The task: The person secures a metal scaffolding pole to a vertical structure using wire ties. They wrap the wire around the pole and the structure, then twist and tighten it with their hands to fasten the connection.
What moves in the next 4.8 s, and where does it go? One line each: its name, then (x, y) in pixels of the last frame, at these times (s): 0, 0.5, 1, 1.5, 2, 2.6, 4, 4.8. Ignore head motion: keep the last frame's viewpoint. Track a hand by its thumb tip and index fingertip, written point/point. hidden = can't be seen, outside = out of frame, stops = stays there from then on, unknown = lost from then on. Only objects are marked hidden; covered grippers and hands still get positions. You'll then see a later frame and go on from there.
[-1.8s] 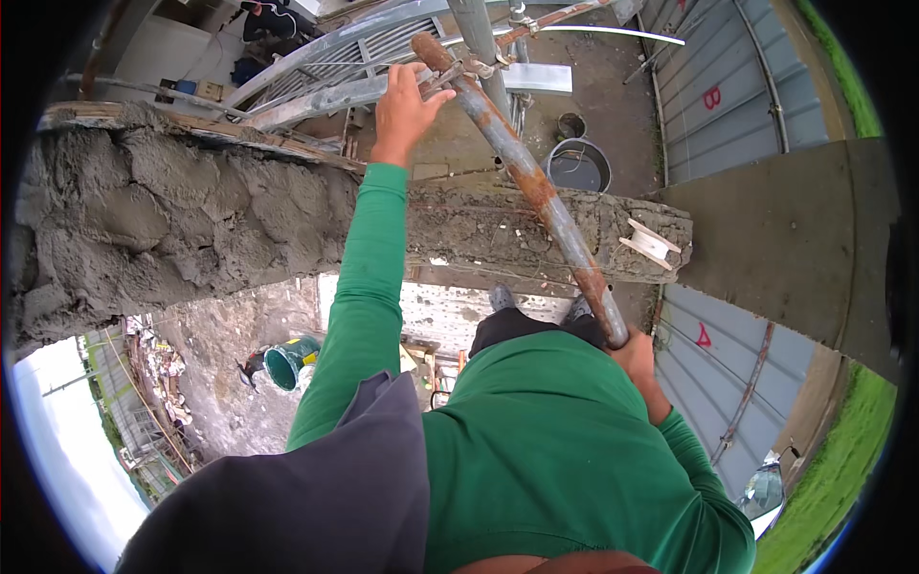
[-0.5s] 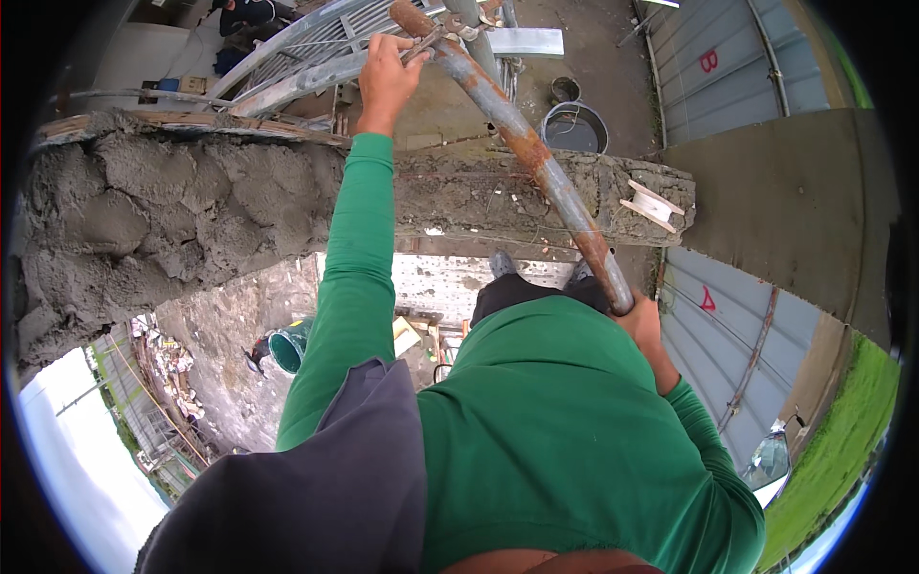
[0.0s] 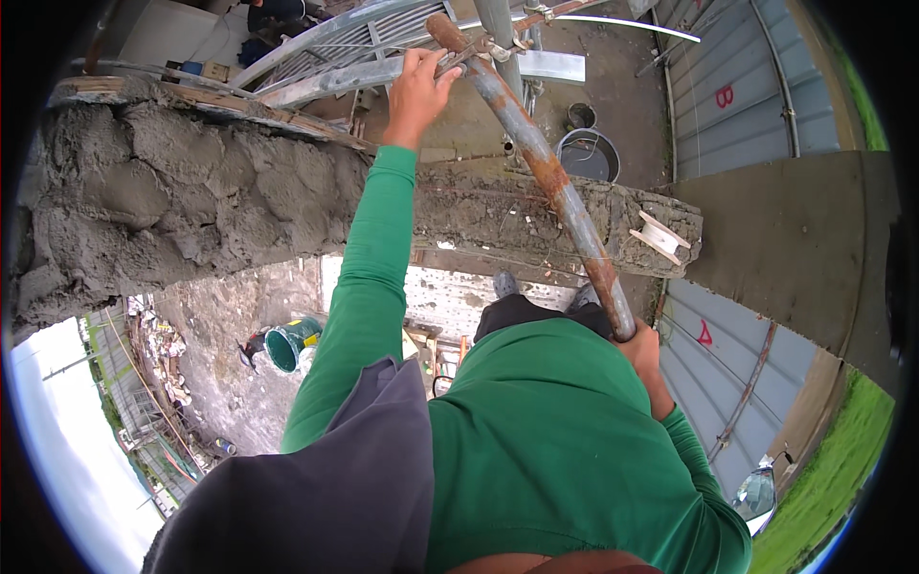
metal wrench: (451, 60) (455, 59) (453, 59) (458, 59) (446, 63) (426, 80) (478, 98) (470, 92)
left hand: (461, 71)/(443, 59) (461, 69)/(443, 61) (459, 70)/(442, 63) (460, 70)/(443, 64) (455, 67)/(440, 62) (435, 84)/(426, 81) (494, 104)/(469, 78) (490, 111)/(476, 104)

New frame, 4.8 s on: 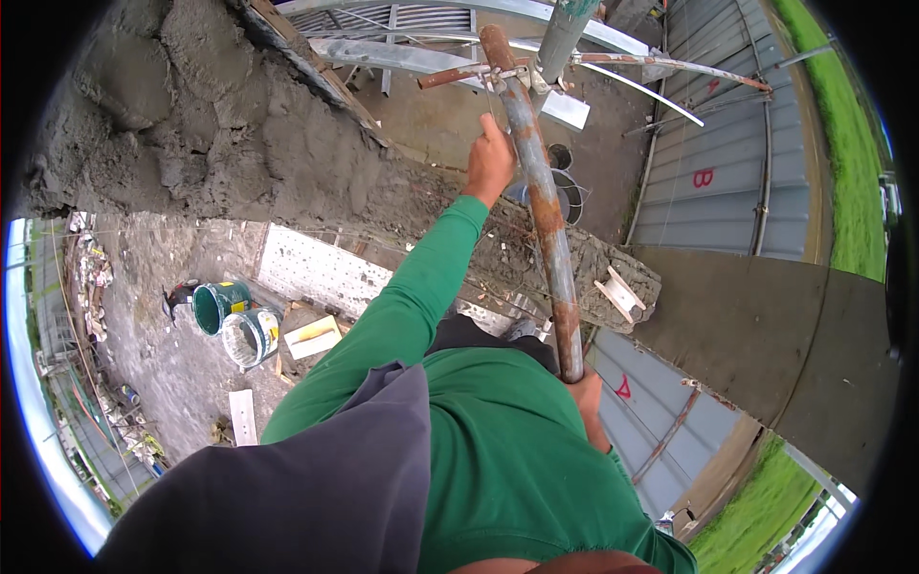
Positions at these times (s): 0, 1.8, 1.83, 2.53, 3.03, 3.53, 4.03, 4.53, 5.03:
metal wrench: (491, 109) (488, 104) (485, 113) (493, 104) (474, 121) (504, 73) (476, 75) (479, 94) (459, 120)
left hand: (503, 134)/(492, 123) (496, 118)/(500, 112) (498, 110)/(499, 105) (507, 144)/(485, 101) (483, 142)/(478, 114) (506, 74)/(500, 72) (478, 85)/(475, 84) (478, 100)/(480, 95) (470, 123)/(460, 102)
right hand: (556, 376)/(570, 367) (554, 378)/(569, 369) (554, 377)/(569, 369) (554, 375)/(568, 369) (555, 375)/(569, 366) (549, 374)/(563, 365) (543, 365)/(549, 358) (549, 372)/(560, 361) (554, 375)/(567, 365)

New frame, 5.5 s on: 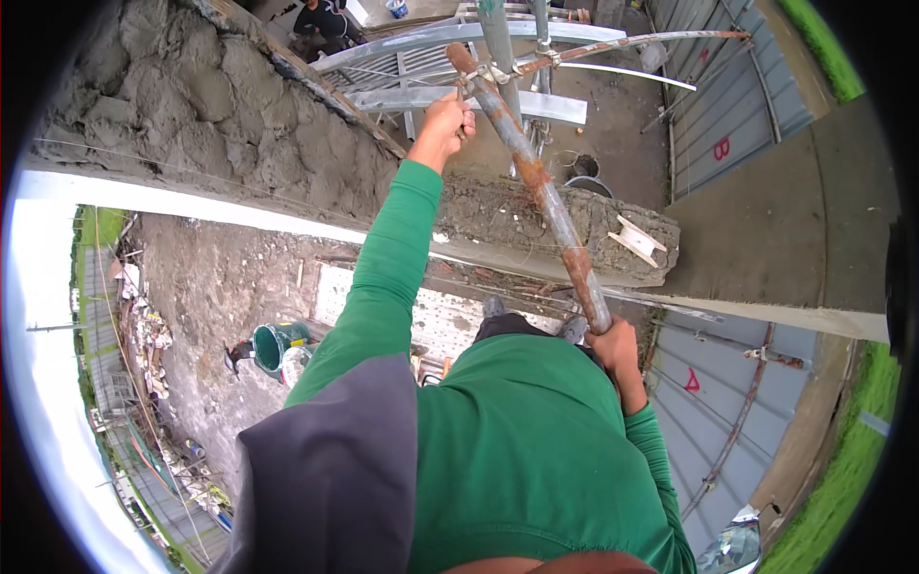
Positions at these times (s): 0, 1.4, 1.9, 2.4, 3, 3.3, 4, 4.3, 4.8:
metal wrench: (461, 98) (449, 116) (464, 98) (467, 108) (467, 102) (464, 101) (461, 114) (461, 109) (470, 86)
left hand: (469, 105)/(474, 101) (459, 125)/(461, 116) (473, 104)/(479, 102) (481, 130)/(478, 115) (478, 110)/(477, 100) (472, 109)/(474, 103) (470, 122)/(475, 128) (480, 123)/(475, 115) (478, 88)/(467, 88)

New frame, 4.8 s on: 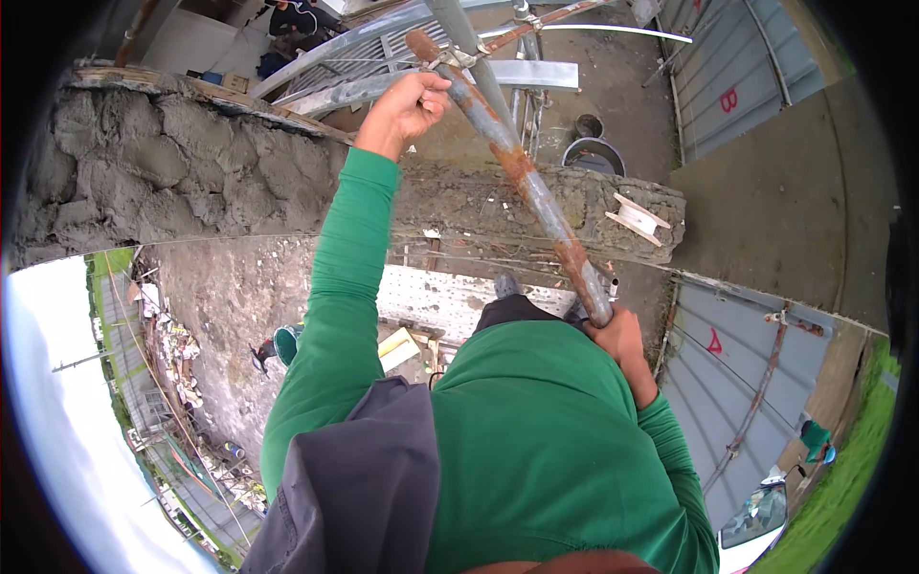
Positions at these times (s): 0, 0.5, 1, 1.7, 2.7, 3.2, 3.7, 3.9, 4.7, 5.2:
metal wrench: (431, 77) (433, 94) (461, 135) (411, 139) (337, 70) (400, 64) (416, 62) (418, 66) (417, 59) (402, 58)
left hand: (440, 79)/(428, 81) (458, 118)/(449, 106) (471, 144)/(469, 140) (445, 169)/(444, 160) (339, 49)/(360, 73) (340, 25)/(366, 35) (357, 35)/(375, 40) (370, 43)/(377, 43) (368, 23)/(378, 29) (339, 21)/(356, 32)

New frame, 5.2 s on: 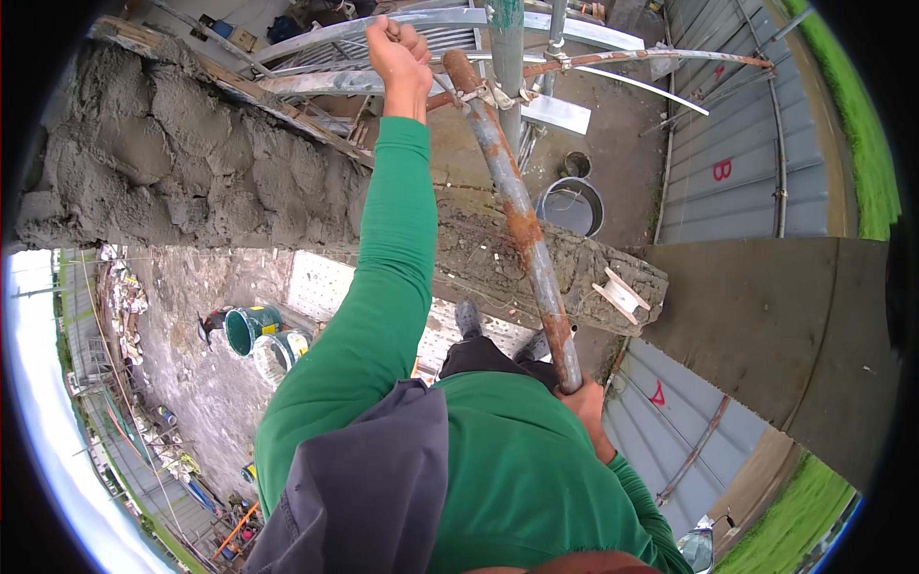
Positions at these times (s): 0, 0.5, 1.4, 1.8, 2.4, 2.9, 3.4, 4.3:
metal wrench: (435, 79) (459, 98) (481, 208) (471, 320) (479, 344) (534, 386) (535, 399) (549, 387)
left hand: (380, 17)/(393, 35) (443, 111)/(439, 129) (503, 205)/(485, 206) (482, 324)/(476, 315) (478, 314)/(481, 336) (488, 261)/(488, 255) (479, 235)/(479, 243) (544, 380)/(546, 371)
right hand: (558, 390)/(571, 379) (559, 389)/(573, 380) (553, 378)/(578, 360) (550, 358)/(584, 345) (473, 354)/(485, 353) (522, 392)/(531, 398) (522, 408)/(534, 404) (533, 400)/(544, 396)

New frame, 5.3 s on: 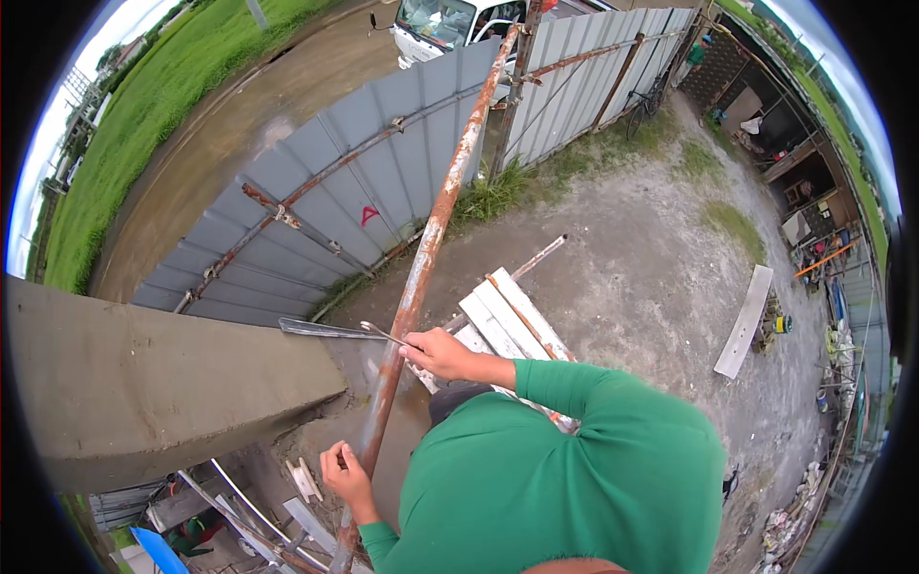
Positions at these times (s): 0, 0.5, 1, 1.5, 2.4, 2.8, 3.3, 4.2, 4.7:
metal wrench: (388, 337) (545, 290) (601, 364) (580, 397) hidden hidden hidden hidden hidden
left hand: (346, 449)/(343, 445) (348, 436)/(346, 433) (361, 425)/(358, 426) (364, 426)/(356, 427) (360, 424)/(353, 426) (361, 422)/(355, 423) (360, 424)/(354, 425) (398, 508)/(398, 505) (358, 553)/(353, 558)
right hand: (403, 349)/(411, 351) (544, 273)/(539, 277) (604, 360)/(601, 354) (588, 395)/(585, 388) (794, 248)/(779, 231) (540, 423)/(546, 422) (555, 380)/(556, 376) (386, 451)/(378, 444) (339, 469)/(333, 462)

